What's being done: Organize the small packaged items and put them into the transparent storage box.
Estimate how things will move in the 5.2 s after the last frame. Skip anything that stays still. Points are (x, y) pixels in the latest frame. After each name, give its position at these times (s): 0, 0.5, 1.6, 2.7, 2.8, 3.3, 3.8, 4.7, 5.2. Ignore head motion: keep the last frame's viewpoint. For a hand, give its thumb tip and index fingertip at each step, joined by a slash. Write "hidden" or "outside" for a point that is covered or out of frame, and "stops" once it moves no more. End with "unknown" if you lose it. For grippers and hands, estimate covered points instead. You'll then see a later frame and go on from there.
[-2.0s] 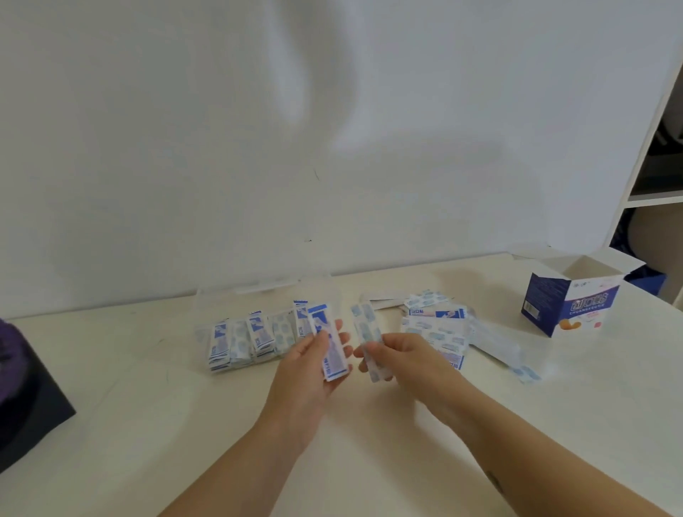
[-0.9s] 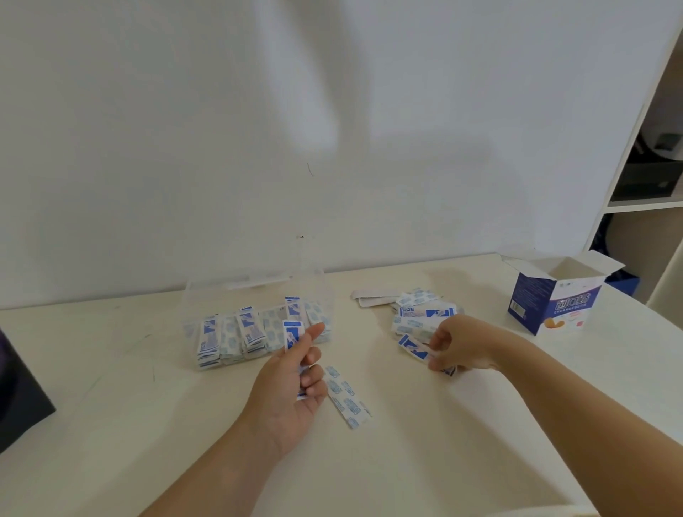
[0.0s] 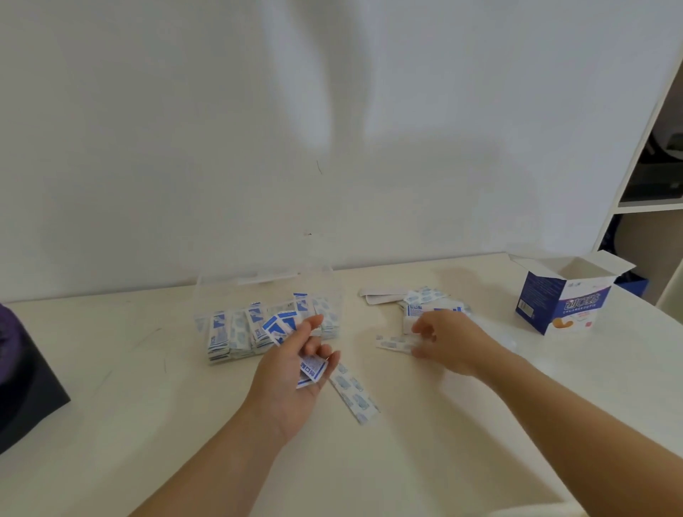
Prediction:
stack of dark blue and white bandages: (299, 350) (293, 346) (309, 358) (309, 358) (309, 360) hidden hidden (323, 354) (324, 351)
pale blue patterned bandage: (399, 344) (375, 353) hidden hidden hidden hidden hidden hidden hidden
small bunch of white-backed bandages: hidden hidden (430, 344) (425, 341) (424, 344) (393, 335) (389, 321) (357, 340) (369, 341)
left hand: (310, 321)/(325, 317) (267, 302)/(304, 295) (306, 312)/(326, 314) (323, 322)/(343, 318) (329, 325)/(339, 321) (352, 358)/(311, 303) (352, 340)/(297, 300) (360, 340)/(364, 336) (359, 342)/(361, 341)
right hand: (411, 347)/(411, 330) (373, 360)/(396, 371) (432, 295)/(432, 306) (426, 347)/(427, 333) (424, 347)/(423, 340) (398, 344)/(394, 342) (392, 334)/(385, 332) (366, 324)/(371, 304) (368, 340)/(353, 336)

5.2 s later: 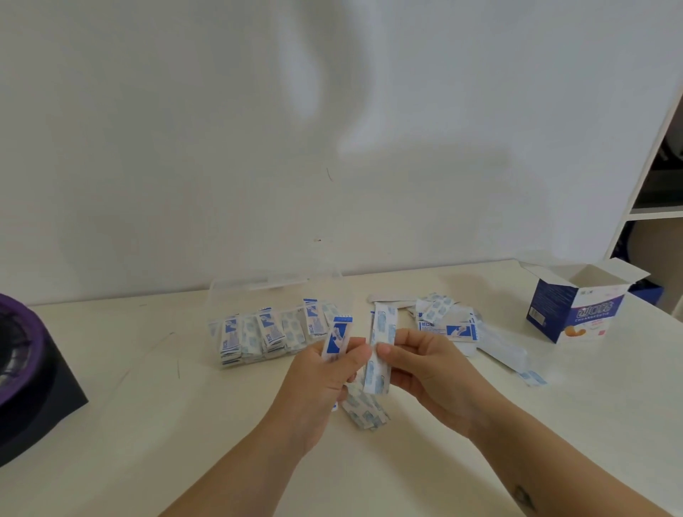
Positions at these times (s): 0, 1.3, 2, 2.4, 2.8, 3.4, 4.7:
stack of dark blue and white bandages: (335, 357) (307, 352) (316, 359) (318, 362) (328, 371) (328, 372) (336, 377)
left hand: (369, 349)/(371, 347) (319, 321)/(324, 317) (326, 343)/(326, 316) (328, 342)/(326, 314) (332, 320)/(341, 327) (332, 339)/(340, 321) (368, 339)/(361, 334)
right hand: (378, 347)/(363, 342) (439, 326)/(437, 306) (447, 353)/(440, 327) (441, 351)/(460, 342) (370, 336)/(371, 357) (411, 323)/(415, 313) (374, 354)/(362, 359)

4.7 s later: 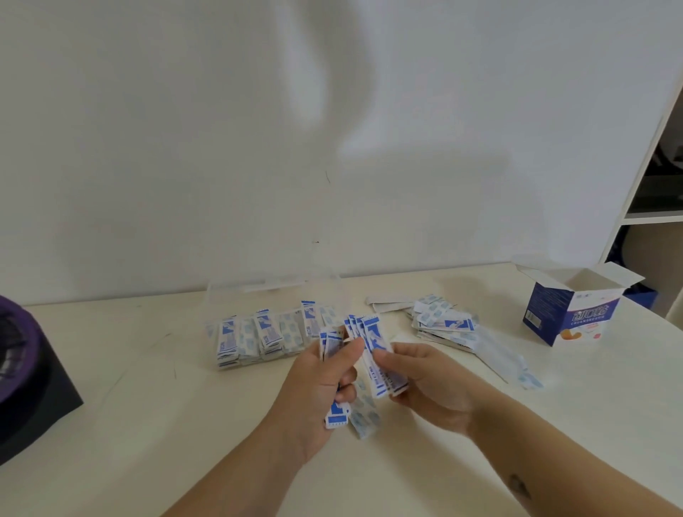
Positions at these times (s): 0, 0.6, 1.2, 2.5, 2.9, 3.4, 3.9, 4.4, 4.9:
stack of dark blue and white bandages: (334, 378) (320, 374) (313, 366) (299, 366) (301, 368) (301, 365) (290, 363) (295, 366) (296, 369)
stack of pale blue patterned bandages: (363, 410) (363, 410) (363, 410) (363, 410) (363, 410) (363, 410) (345, 409) stops
left hand: (366, 341)/(359, 336) (344, 326)/(345, 329) (316, 316)/(325, 330) (295, 317)/(305, 309) (300, 318)/(307, 313) (298, 318)/(305, 311) (287, 316)/(294, 310) (293, 321)/(300, 312) (294, 321)/(302, 312)
right hand: (372, 356)/(360, 361) (360, 347)/(341, 347) (425, 367)/(432, 344) (331, 403)/(350, 413) (430, 373)/(423, 344) (418, 373)/(406, 330) (353, 379)/(345, 401) (419, 327)/(431, 327) (419, 326)/(433, 339)

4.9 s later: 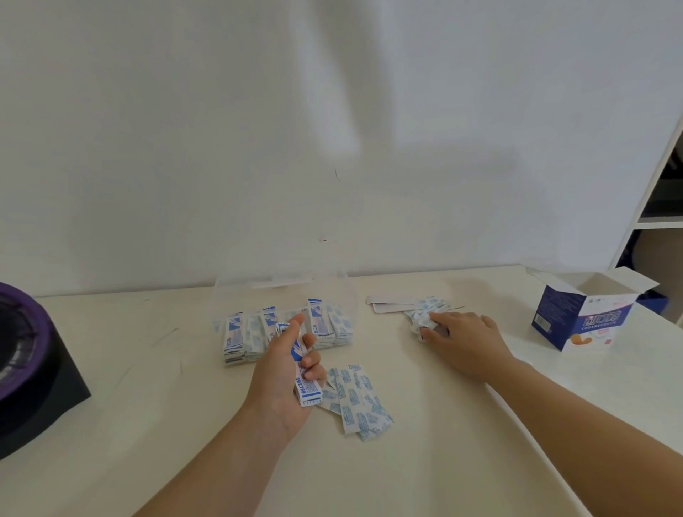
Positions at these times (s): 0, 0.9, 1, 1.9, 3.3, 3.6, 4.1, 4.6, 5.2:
stack of dark blue and white bandages: (302, 368) (300, 363) (300, 363) (329, 374) (296, 360) (299, 361) (293, 350) (318, 352) (327, 353)
stack of pale blue patterned bandages: (357, 401) (357, 401) (357, 401) (357, 401) (353, 405) (355, 409) (328, 381) (334, 391) (353, 387)
left hand: (301, 319)/(309, 310) (296, 319)/(301, 308) (296, 317)/(302, 308) (330, 305)/(363, 325) (322, 347)/(318, 364) (321, 342)/(321, 356) (312, 347)/(310, 356) (331, 355)/(328, 368) (339, 354)/(334, 352)
right hand: (426, 327)/(440, 340) (423, 338)/(420, 319) (433, 334)/(434, 336) (346, 366)/(307, 346) (336, 411)/(375, 389) (334, 415)/(347, 385) (356, 380)/(345, 365) (351, 392)/(347, 376) (361, 383)/(359, 367)

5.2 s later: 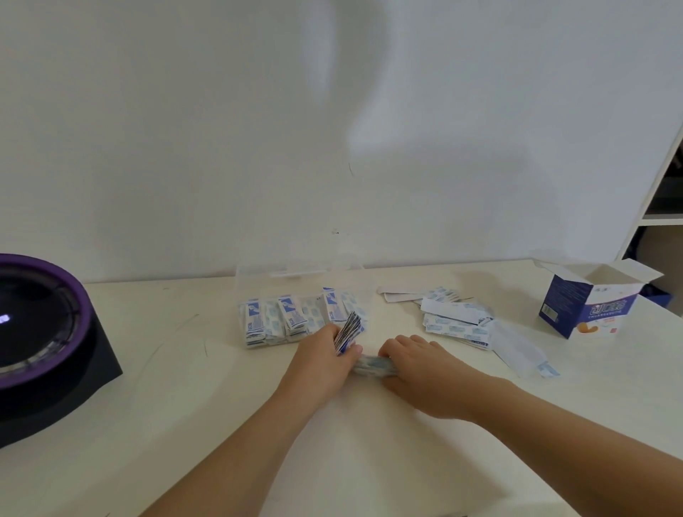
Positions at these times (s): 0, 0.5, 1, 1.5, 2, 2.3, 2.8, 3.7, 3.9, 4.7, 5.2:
stack of dark blue and white bandages: (346, 336) (346, 337) (346, 336) (302, 267) (279, 249) (278, 241) (300, 258) (292, 257) (293, 258) (300, 271) (287, 240)
stack of pale blue patterned bandages: (372, 366) (369, 362) (360, 358) (337, 261) (306, 243) (308, 237) (308, 278) (302, 293) (307, 306) (312, 306) (313, 309)
left hand: (357, 337)/(352, 336) (353, 332)/(347, 351) (354, 331)/(350, 348) (328, 264)/(327, 270) (303, 259)/(302, 250) (290, 245)/(292, 249) (303, 273)/(307, 282) (295, 268)/(300, 272) (297, 269)/(301, 273) (290, 286)/(296, 298) (303, 245)/(305, 252)
right hand: (378, 363)/(375, 350) (376, 358)/(368, 349) (379, 358)/(364, 342) (334, 263)/(313, 261) (310, 236)/(302, 237) (311, 225)/(310, 219) (315, 289)/(304, 283) (312, 294)/(317, 298) (304, 294)/(297, 297) (314, 293)/(304, 295) (296, 228)/(287, 197)

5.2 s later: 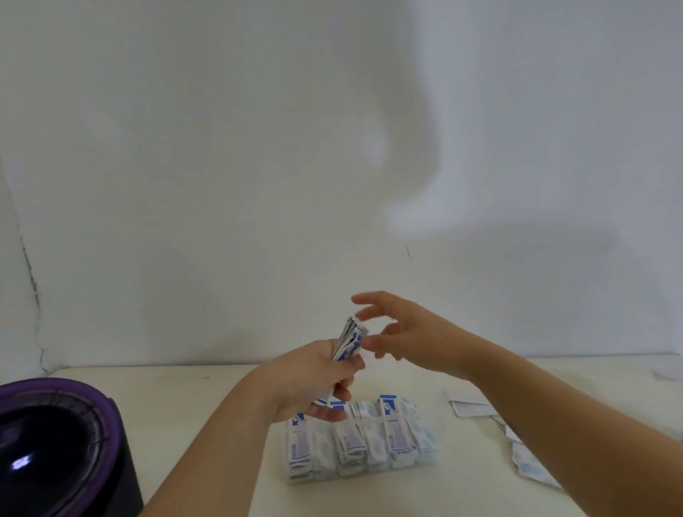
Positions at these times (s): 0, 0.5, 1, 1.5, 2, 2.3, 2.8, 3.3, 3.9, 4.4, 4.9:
stack of dark blue and white bandages: (344, 350) (349, 341) (351, 316) (357, 327) (324, 320) (321, 380) (301, 421) (300, 430) (300, 433) stops
loose bunch of wrapped bandages: (533, 465) (533, 465) (533, 465) (533, 465) (533, 465) (533, 465) (533, 465) (533, 465) (533, 465) (600, 499) outside
left hand: (363, 358)/(365, 366) (366, 349)/(378, 347) (356, 325)/(366, 303) (366, 326)/(381, 313) (326, 324)/(307, 300) (283, 386)/(297, 370) (276, 391)/(293, 376) (276, 390)/(294, 376) (376, 367)/(395, 361) (562, 483)/(570, 447) (549, 506)/(548, 484)
right hand: (356, 336)/(345, 297) (356, 302)/(352, 300) (373, 276)/(346, 253) (369, 281)/(348, 250) (320, 315)/(309, 311) (322, 376)/(325, 374) (303, 411)/(315, 408) (310, 411)/(319, 416) (509, 414)/(492, 409) outside/(622, 485) outside/(594, 478)

